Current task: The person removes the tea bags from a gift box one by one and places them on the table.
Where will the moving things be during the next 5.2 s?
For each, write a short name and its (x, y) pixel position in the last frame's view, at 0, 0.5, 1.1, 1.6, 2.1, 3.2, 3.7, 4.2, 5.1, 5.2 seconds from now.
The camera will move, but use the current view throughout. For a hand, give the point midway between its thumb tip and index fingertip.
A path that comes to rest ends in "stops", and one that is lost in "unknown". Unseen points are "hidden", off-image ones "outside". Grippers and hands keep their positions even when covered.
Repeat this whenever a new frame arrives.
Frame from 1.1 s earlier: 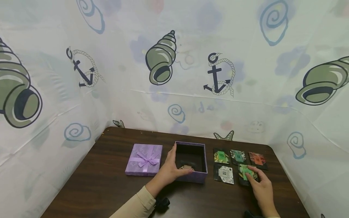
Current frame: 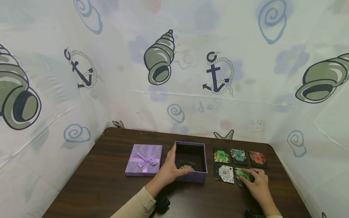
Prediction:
right hand: (236, 174) (236, 173) (244, 169) (239, 161) (214, 155) (183, 145) (179, 149) (177, 155) (177, 160) (177, 161)

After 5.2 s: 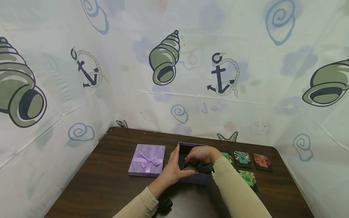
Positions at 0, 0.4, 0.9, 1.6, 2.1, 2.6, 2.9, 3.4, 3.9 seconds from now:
beige and black tea bag: (190, 167) (190, 167) (190, 165) (189, 159) (199, 154) (223, 159) (239, 161) (264, 176) (268, 184)
right hand: (181, 162) (181, 163) (182, 161) (182, 156) (194, 149) (219, 156) (236, 159) (262, 172) (270, 179)

